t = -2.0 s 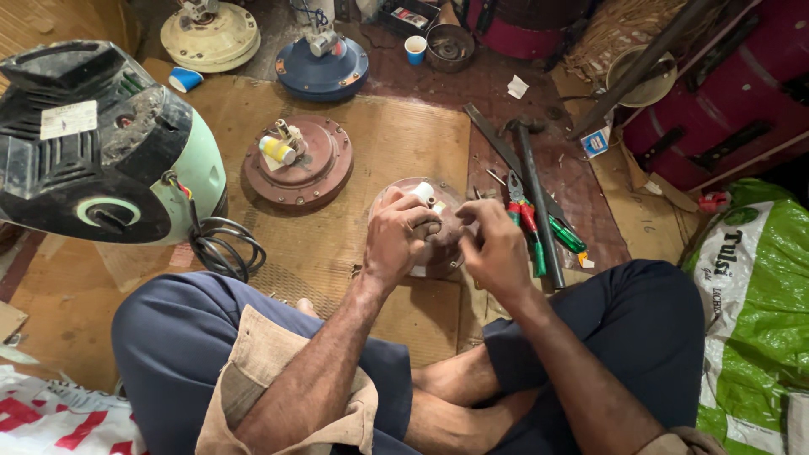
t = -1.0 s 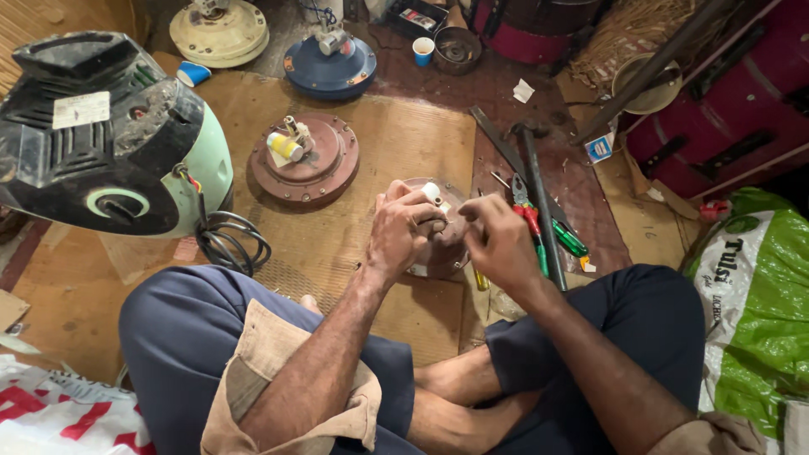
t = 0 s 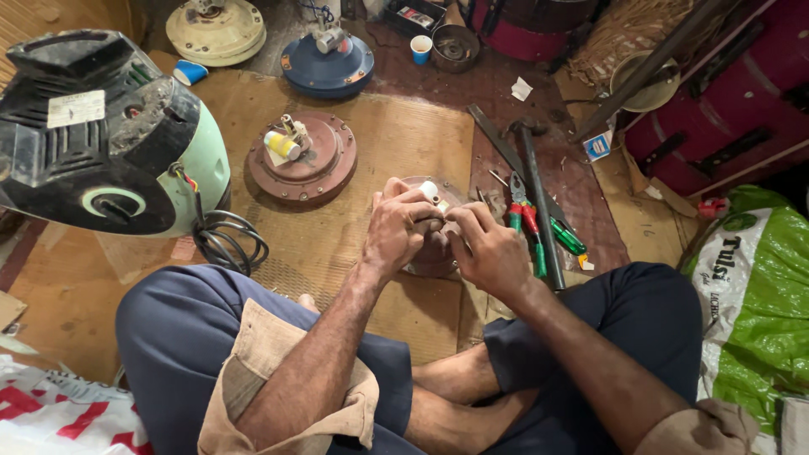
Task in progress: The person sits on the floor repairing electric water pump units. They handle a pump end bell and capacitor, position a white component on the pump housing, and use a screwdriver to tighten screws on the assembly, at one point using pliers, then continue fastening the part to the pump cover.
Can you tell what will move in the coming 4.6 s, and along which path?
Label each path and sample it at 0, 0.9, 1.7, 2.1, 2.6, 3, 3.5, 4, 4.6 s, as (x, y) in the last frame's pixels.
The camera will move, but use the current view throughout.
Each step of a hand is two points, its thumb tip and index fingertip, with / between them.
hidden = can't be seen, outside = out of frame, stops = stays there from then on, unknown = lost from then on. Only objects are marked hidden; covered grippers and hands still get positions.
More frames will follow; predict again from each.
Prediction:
left hand: (431, 226)/(442, 216) (434, 227)/(442, 220) (434, 228)/(442, 218) (434, 225)/(445, 216) (428, 234)/(440, 222) (428, 243)/(423, 231) (408, 238)/(416, 217) (419, 242)/(425, 218) (428, 229)/(429, 214)
right hand: (450, 233)/(451, 218) (447, 228)/(450, 220) (448, 227)/(453, 220) (450, 220)/(452, 220) (446, 226)/(444, 243) (456, 233)/(455, 220) (434, 222)/(433, 217) (433, 221)/(432, 227) (451, 211)/(450, 201)

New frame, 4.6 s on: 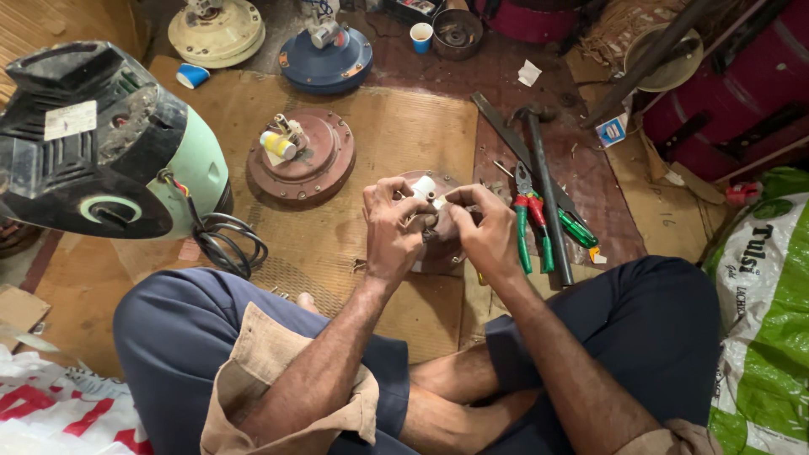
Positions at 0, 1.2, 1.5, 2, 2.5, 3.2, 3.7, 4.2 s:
right hand: (453, 205)/(452, 196) (448, 220)/(450, 212) (446, 219)/(449, 209) (453, 209)/(449, 224) (452, 223)/(452, 203) (449, 211)/(452, 209) (459, 217)/(459, 203) (454, 214)/(456, 203)

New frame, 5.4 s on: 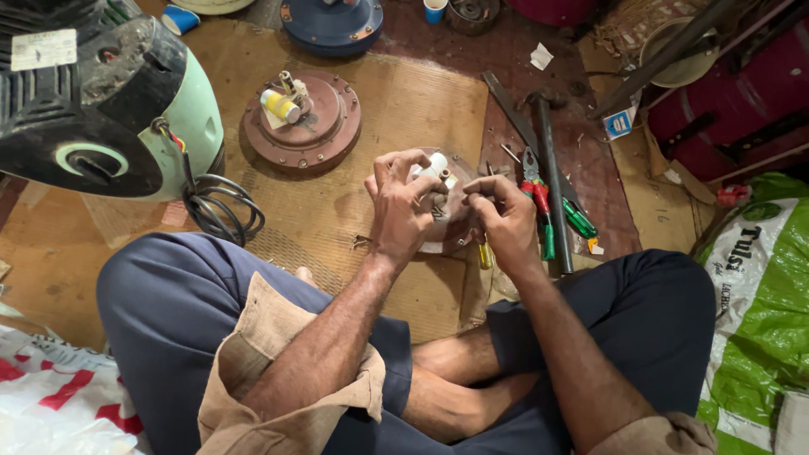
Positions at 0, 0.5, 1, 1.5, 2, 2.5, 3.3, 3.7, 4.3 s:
reddish-brown motor housing with white capacitor: (437, 203) (436, 204) (437, 203) (437, 204) (436, 205) (431, 204) (424, 204) (424, 205) (449, 313)
yellow screwdriver: (484, 252) (484, 252) (484, 252) (484, 252) (484, 252) (484, 252) (493, 191) (490, 196) (535, 318)
left hand: (437, 204)/(445, 192) (439, 203)/(445, 193) (438, 204)/(444, 192) (439, 204)/(444, 194) (438, 201)/(440, 190) (422, 202)/(429, 192) (416, 199)/(423, 188) (413, 192)/(418, 177) (436, 269)/(435, 260)
right hand: (474, 198)/(469, 193) (457, 197)/(452, 190) (457, 200)/(451, 191) (451, 195)/(450, 183) (448, 197)/(453, 184) (498, 219)/(504, 214) (474, 191)/(481, 198) (466, 192)/(460, 196) (501, 313)/(493, 319)

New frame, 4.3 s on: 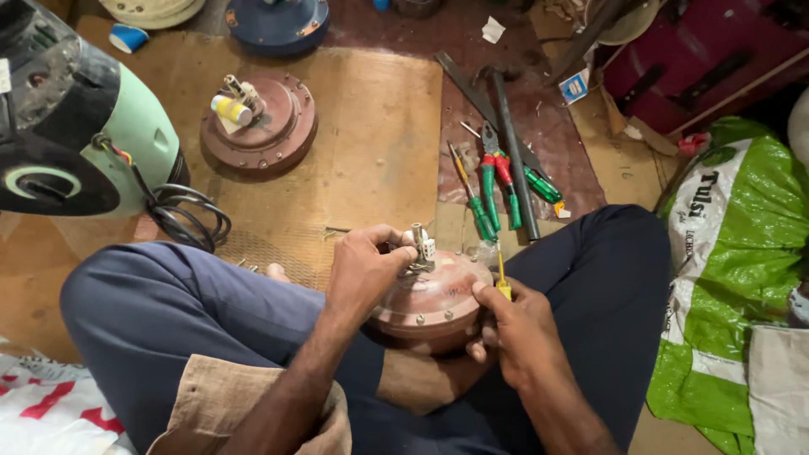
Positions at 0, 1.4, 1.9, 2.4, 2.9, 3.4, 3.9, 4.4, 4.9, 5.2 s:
reddish-brown motor housing with white capacitor: (427, 291) (429, 271) (437, 271) (441, 267) (442, 263) (442, 261) (440, 262) (439, 265) stops
yellow screwdriver: (503, 283) (435, 194) (436, 191) (441, 188) (443, 185) (442, 182) (440, 182) (437, 183) stops
left hand: (409, 251)/(408, 242) (406, 235)/(404, 228) (414, 232)/(410, 224) (418, 232)/(418, 222) (419, 224)/(424, 219) (418, 222)/(414, 202) (417, 219)/(415, 202) (419, 220)/(417, 201) (421, 223)/(418, 209) (413, 224)/(416, 210)
right hand: (478, 285)/(472, 292) (423, 219)/(412, 210) (428, 212)/(422, 206) (433, 208)/(426, 202) (435, 204)/(428, 199) (435, 203)/(430, 197) (435, 204)/(429, 195) (434, 207)/(427, 197) (433, 207)/(425, 197) (430, 209)/(420, 198)

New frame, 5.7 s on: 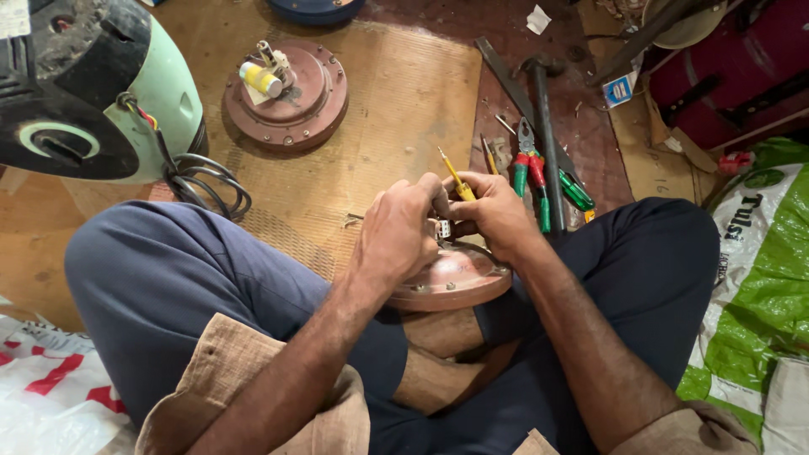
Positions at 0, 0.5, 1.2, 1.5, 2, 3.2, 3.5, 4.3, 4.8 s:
reddish-brown motor housing with white capacitor: (447, 269) (434, 285) (431, 286) (429, 289) (427, 289) (428, 287) (430, 289) (426, 288) (423, 288)
yellow screwdriver: (460, 185) (447, 202) (498, 257) (487, 263) (480, 259) (450, 243) (479, 245) (452, 244) (451, 246)
left hand: (432, 222)/(438, 204) (411, 233)/(416, 209) (411, 240)/(406, 215) stops
right hand: (445, 206)/(435, 192) (423, 222)/(423, 213) (497, 275)/(502, 242) (481, 271)/(485, 250) (478, 265)/(480, 246) (465, 240)/(480, 245) (474, 255)/(483, 228) (468, 240)/(482, 242) (466, 249)/(483, 245)

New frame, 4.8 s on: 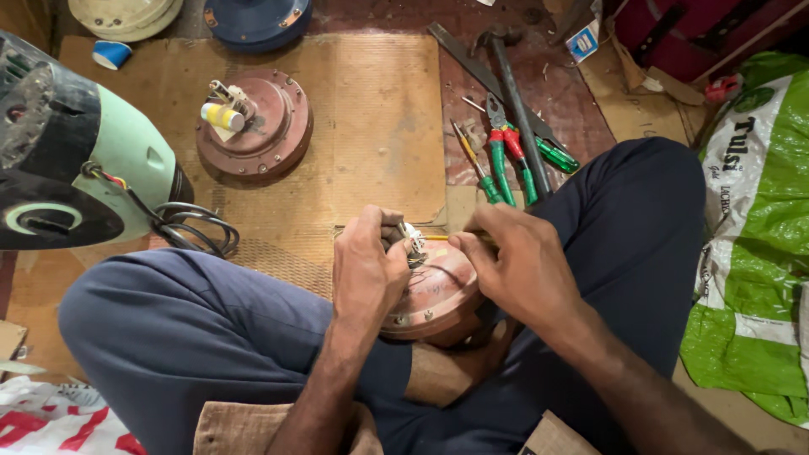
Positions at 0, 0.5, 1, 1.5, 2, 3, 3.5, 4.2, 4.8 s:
yellow screwdriver: (440, 238) (438, 237) (436, 238) (435, 239) (452, 238) (456, 247) (456, 248) (447, 246) (442, 241)
right hand: (455, 238)/(471, 230) (455, 234)/(469, 232) (455, 238)/(469, 232) (450, 238)/(466, 229) (450, 241)/(462, 230) (455, 257)/(458, 233) (459, 260)/(463, 235) (454, 258)/(454, 237) (455, 252)/(452, 237)

